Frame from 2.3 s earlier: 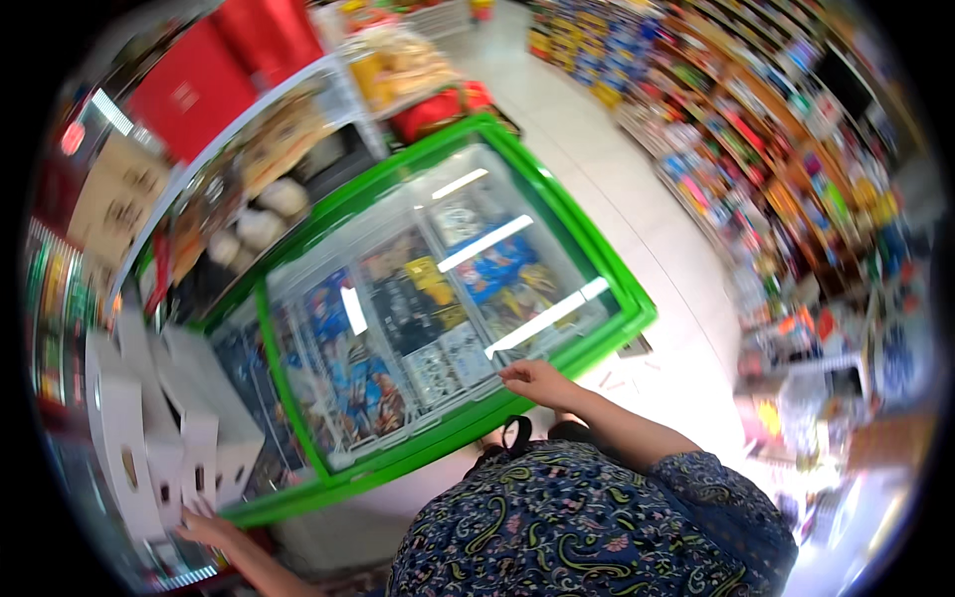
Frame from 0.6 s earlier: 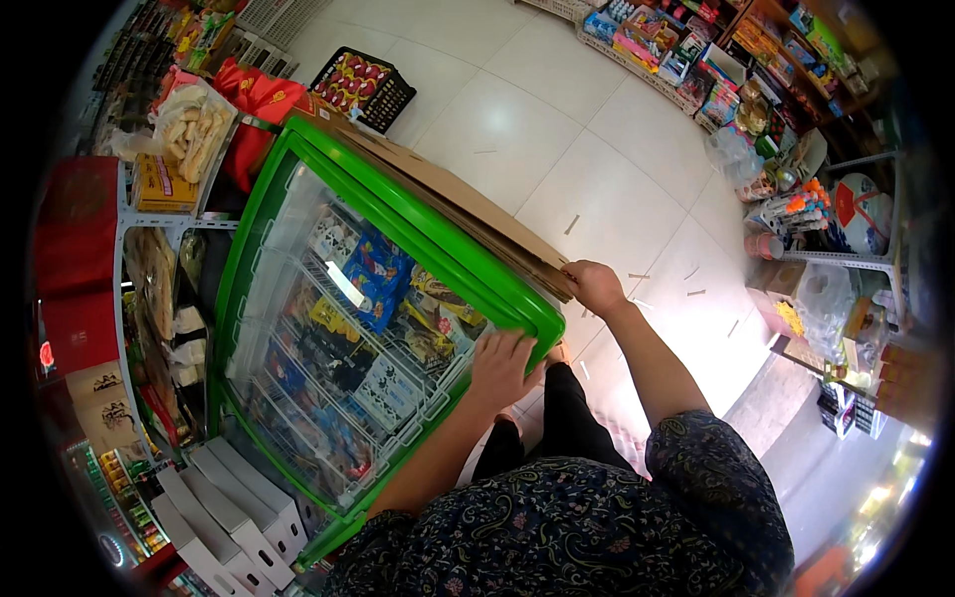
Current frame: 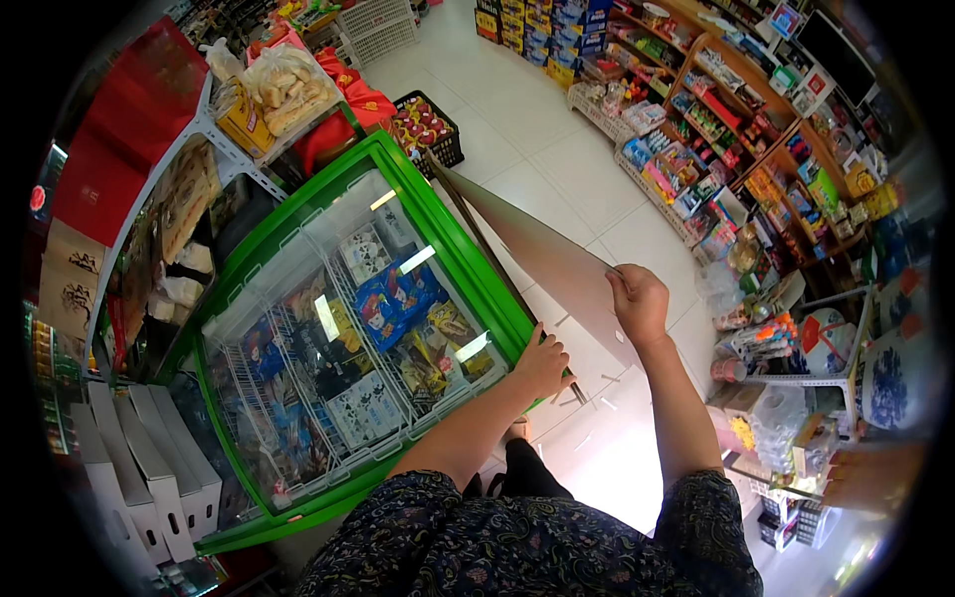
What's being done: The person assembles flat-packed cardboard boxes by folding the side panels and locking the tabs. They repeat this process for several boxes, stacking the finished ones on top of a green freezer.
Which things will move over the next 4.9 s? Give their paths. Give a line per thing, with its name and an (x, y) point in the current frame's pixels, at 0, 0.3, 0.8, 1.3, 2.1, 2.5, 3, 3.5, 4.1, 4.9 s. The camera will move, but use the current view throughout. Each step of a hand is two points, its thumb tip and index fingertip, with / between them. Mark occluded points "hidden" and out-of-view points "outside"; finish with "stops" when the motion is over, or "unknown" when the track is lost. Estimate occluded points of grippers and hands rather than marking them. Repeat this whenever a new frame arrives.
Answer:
white and brown foldable cardboard box: (549, 266) (525, 253) (552, 278) (607, 280) (421, 363) (336, 385) (339, 381) (350, 390) (351, 396) (346, 404)
left hand: (573, 380)/(559, 359) (578, 382)/(566, 358) (575, 383)/(566, 361) (572, 379)/(562, 361) (368, 374)/(419, 306) (306, 478)/(305, 454) (311, 495)/(310, 479) (300, 494)/(295, 485) (333, 472)/(303, 458) (331, 484)/(299, 457)
right hand: (611, 275)/(616, 277) (583, 255)/(589, 263) (609, 296)/(614, 295) (670, 276)/(676, 278) (518, 557)/(509, 568) (393, 547)/(379, 535) (505, 307)/(529, 275) (524, 352)/(538, 337) (477, 399)/(477, 367) (469, 413)/(475, 393)

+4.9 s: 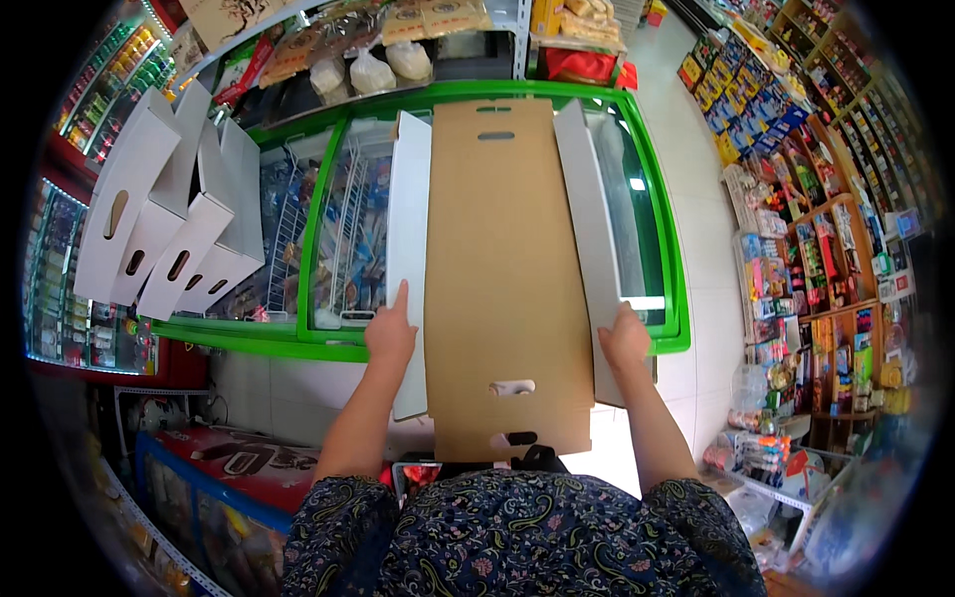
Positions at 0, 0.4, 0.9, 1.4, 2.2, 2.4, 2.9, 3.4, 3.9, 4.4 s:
white and brown foldable cardboard box: (504, 261) (517, 271) (531, 274) (529, 279) (528, 277) (525, 279) (528, 264) (525, 260) (530, 256) (538, 261)
left hand: (413, 331)/(403, 284) (434, 313)/(434, 287) (440, 376)/(451, 360) (422, 415)/(443, 399) (467, 390)/(462, 389) (467, 394)/(457, 391) (487, 364)/(463, 359) (501, 375)/(506, 350) (534, 385)/(568, 359) (529, 386)/(562, 363)
right hand: (603, 333)/(619, 318) (610, 334)/(614, 320) (624, 340)/(632, 328) (616, 373)/(625, 337) (615, 406)/(602, 398) (597, 396)/(613, 389) (581, 364)/(587, 362) (586, 359)/(588, 363) (577, 358)/(581, 362) (595, 375)/(598, 358)

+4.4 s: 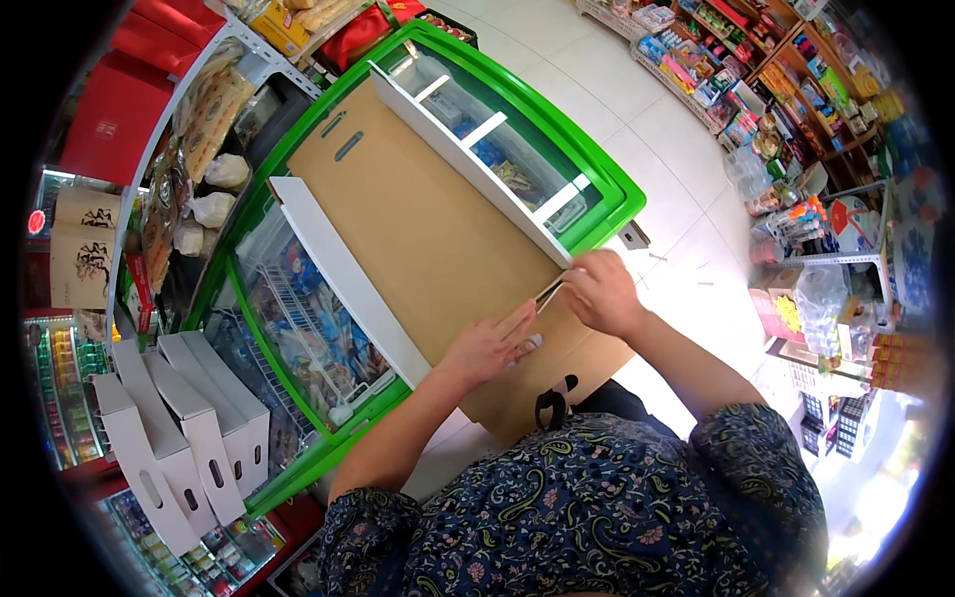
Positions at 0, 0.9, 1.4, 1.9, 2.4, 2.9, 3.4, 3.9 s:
white and brown foldable cardboard box: (436, 245) (445, 245) (420, 245) (413, 240) (401, 240) (389, 236) (380, 218) (380, 225)
left hand: (518, 353)/(531, 312) (515, 350)/(531, 313) (520, 335)/(532, 308) (512, 329)/(529, 299) (500, 315)/(508, 316) (470, 306)/(502, 320) (396, 325)/(421, 316) (421, 336)/(438, 347)
right hand: (566, 302)/(557, 287) (612, 333)/(606, 339) (591, 287)/(590, 270) (569, 280)/(567, 273) (544, 282)/(549, 246) (531, 270)/(546, 236) (524, 275)/(544, 246) (528, 270)/(541, 242)

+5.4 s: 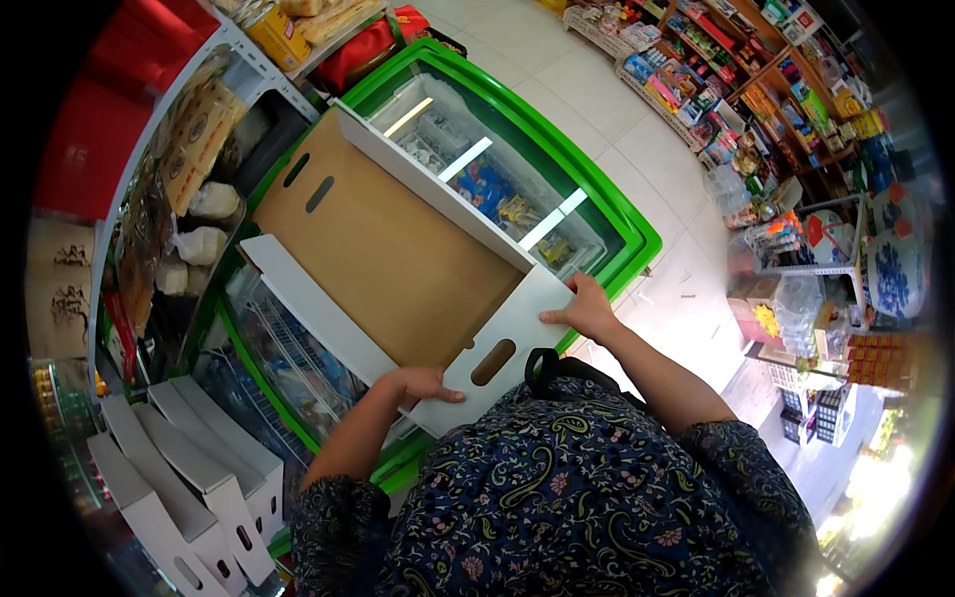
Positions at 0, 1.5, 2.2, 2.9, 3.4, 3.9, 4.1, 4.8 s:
white and brown foldable cardboard box: (398, 269) (395, 261) (400, 258) (408, 269) (403, 281) (413, 281) (416, 282) (418, 290)
left hand: (468, 398)/(467, 382) (530, 315)/(517, 304) (543, 329)/(521, 321) (541, 336)/(522, 320) (509, 400)/(501, 365) (464, 418)/(462, 408) (464, 420)/(464, 418) (419, 419)/(402, 420)
right hand: (545, 317)/(568, 294) (540, 310)/(565, 280) (539, 312)/(562, 292) (549, 312)/(567, 290) (567, 337)/(542, 300) (559, 325)/(553, 324) (563, 325)/(556, 325) (510, 253)/(519, 234)

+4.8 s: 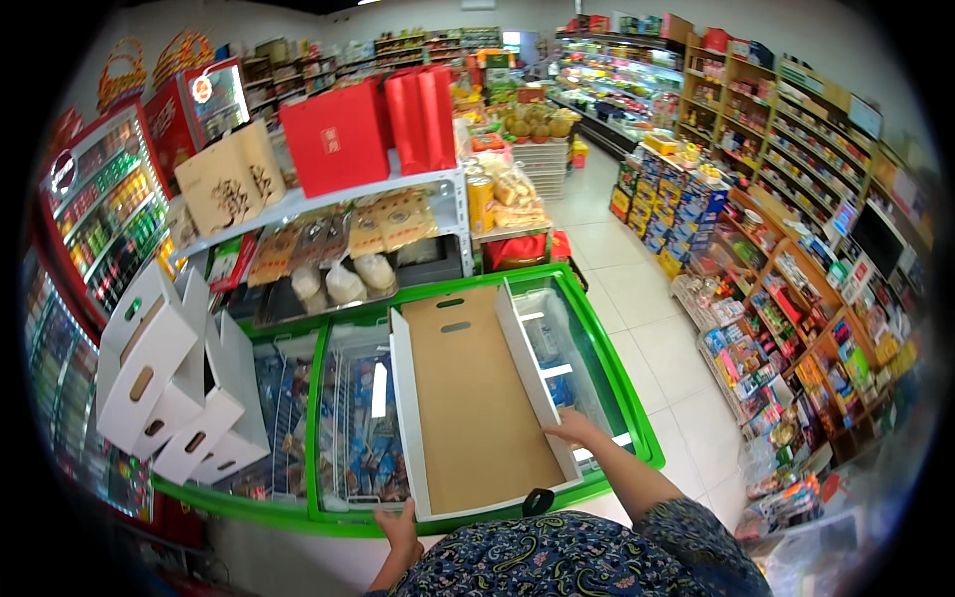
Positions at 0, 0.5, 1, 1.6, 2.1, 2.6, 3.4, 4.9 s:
white and brown foldable cardboard box: (475, 418) (520, 367) (551, 427) (557, 394) (527, 429) (524, 428) (526, 421) (518, 415)
left hand: (413, 500)/(396, 496) (447, 476)/(457, 469) (433, 390)/(441, 381) (481, 425)/(483, 375) (457, 503)/(458, 501) (465, 511)/(461, 510) (481, 512)/(480, 507) (501, 515)/(478, 502)
right hand: (549, 429)/(561, 422) (552, 464)/(560, 472) (659, 394)/(675, 359) (647, 361)/(659, 361) (604, 428)/(615, 428) (583, 467)/(585, 438) (635, 500)/(620, 491) (581, 483)/(584, 482)

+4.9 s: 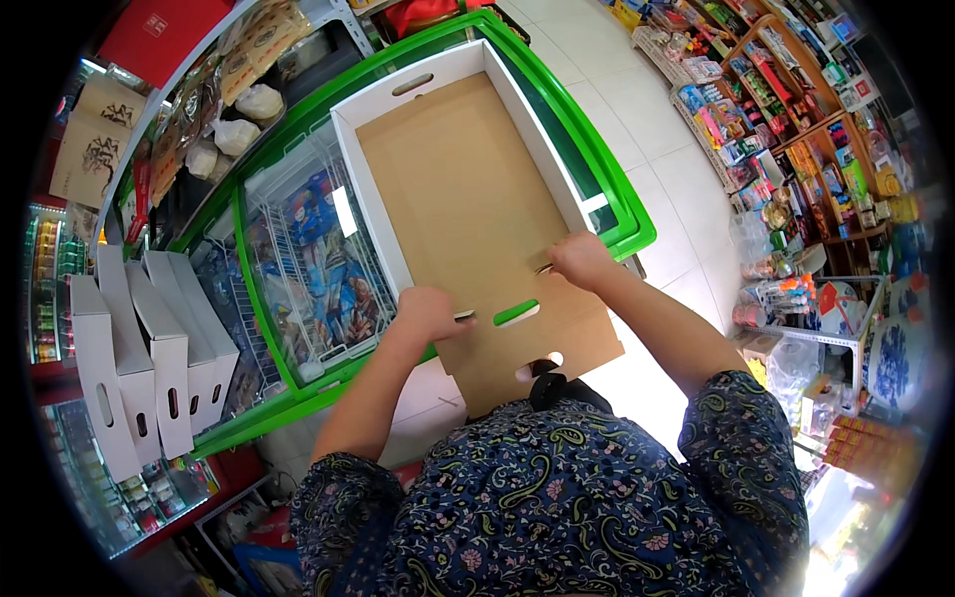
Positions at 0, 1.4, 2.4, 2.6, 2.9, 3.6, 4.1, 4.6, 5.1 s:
white and brown foldable cardboard box: (460, 194) (465, 186) (456, 182) (452, 184) (437, 177) (441, 169) (439, 172) (439, 186) (440, 194)
left hand: (470, 327)/(442, 317) (524, 301)/(543, 270) (516, 281)/(521, 259) (510, 279)/(514, 275) (498, 284)/(504, 296) (464, 302)/(474, 307) (468, 298)/(480, 305) (470, 303)/(475, 293) (462, 323)/(464, 312)
right hand: (558, 267)/(562, 265) (620, 308)/(609, 271) (581, 268)/(587, 253) (568, 266)/(583, 250) (559, 259)/(584, 249) (578, 282)/(563, 238) (539, 266)/(525, 246) (552, 269)/(538, 257) (549, 273)/(548, 272)

